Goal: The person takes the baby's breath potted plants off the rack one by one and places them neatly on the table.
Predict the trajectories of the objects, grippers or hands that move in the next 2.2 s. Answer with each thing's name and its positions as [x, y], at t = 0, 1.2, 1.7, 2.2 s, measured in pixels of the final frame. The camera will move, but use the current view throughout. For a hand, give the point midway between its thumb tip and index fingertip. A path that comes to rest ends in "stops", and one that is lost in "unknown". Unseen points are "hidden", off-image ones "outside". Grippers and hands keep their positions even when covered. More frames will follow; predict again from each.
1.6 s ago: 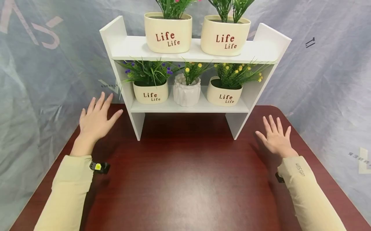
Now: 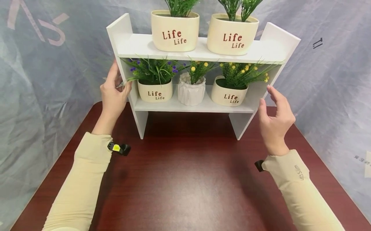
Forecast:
right hand: [267, 91] [208, 32] [199, 24] [194, 21]

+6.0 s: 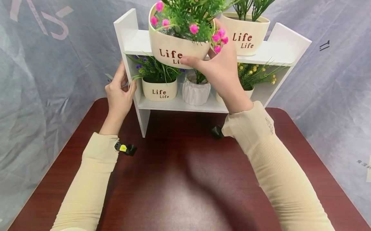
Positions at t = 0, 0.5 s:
cream 'Life' pot with pink flowers: [182, 32] [185, 46]
right hand: [191, 38] [191, 59]

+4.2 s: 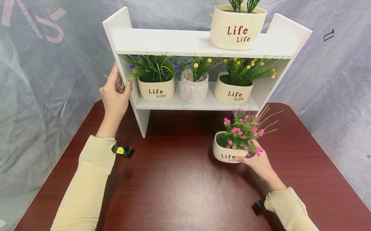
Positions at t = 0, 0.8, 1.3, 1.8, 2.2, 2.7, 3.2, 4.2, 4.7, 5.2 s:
cream 'Life' pot with pink flowers: [235, 140] [234, 149] stops
left hand: [124, 68] [125, 68] [125, 68] [125, 68] [125, 68] [125, 69] [125, 69] [122, 67] [115, 36] [162, 19]
right hand: [241, 148] [235, 156] [239, 156] unknown

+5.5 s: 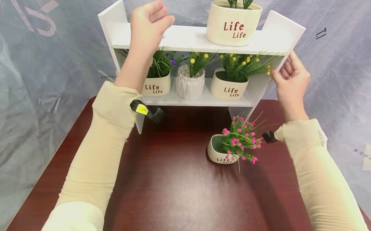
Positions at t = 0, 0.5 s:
left hand: [167, 8] outside

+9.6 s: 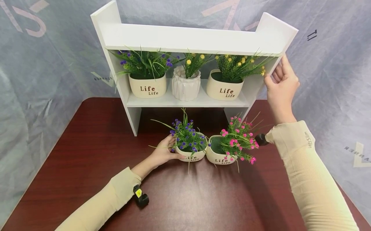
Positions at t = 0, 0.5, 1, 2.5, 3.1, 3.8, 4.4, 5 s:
left hand: [183, 145] [182, 144] [170, 139] [118, 83] [119, 80] stops
right hand: [274, 58] [274, 60] [274, 60] [274, 60] [273, 62] [272, 63] [296, 47] [239, 60]

